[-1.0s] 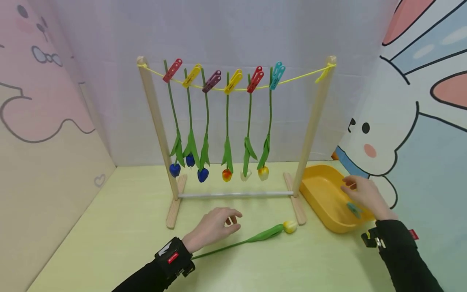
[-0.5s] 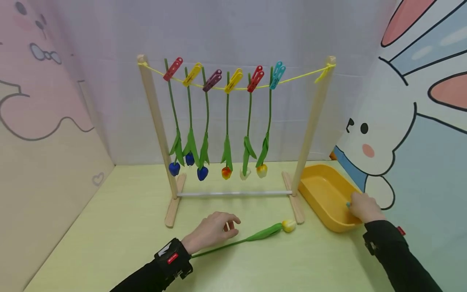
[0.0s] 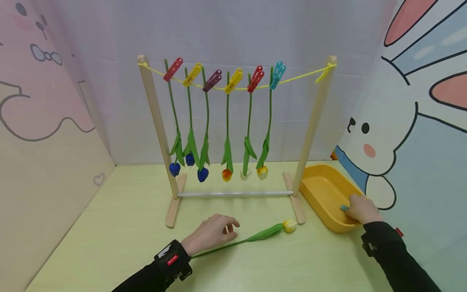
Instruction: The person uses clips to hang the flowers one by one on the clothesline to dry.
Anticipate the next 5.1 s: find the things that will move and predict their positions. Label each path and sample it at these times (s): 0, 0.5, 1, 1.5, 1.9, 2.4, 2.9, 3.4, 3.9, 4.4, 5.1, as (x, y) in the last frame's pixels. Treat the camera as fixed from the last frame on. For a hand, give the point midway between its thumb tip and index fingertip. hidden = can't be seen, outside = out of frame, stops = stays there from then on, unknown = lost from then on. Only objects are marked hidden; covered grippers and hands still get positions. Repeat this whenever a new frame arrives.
yellow tulip with green stem: (251, 239) (251, 239) (251, 239) (251, 238) (251, 236) (255, 238) (260, 229) (264, 201) (273, 179) (285, 152) (287, 132)
light blue clothespin: (345, 208) (342, 196) (338, 193) (329, 192) (328, 193) (320, 184) (329, 178) (333, 163) (332, 139) (329, 101) (316, 70)
left hand: (237, 232) (233, 238) (229, 247) (226, 249) (227, 245) (237, 254) (241, 241) (254, 198) (273, 164) (289, 130) (293, 104)
right hand: (347, 208) (347, 196) (343, 186) (331, 186) (329, 185) (325, 183) (335, 177) (342, 163) (339, 138) (335, 99) (323, 66)

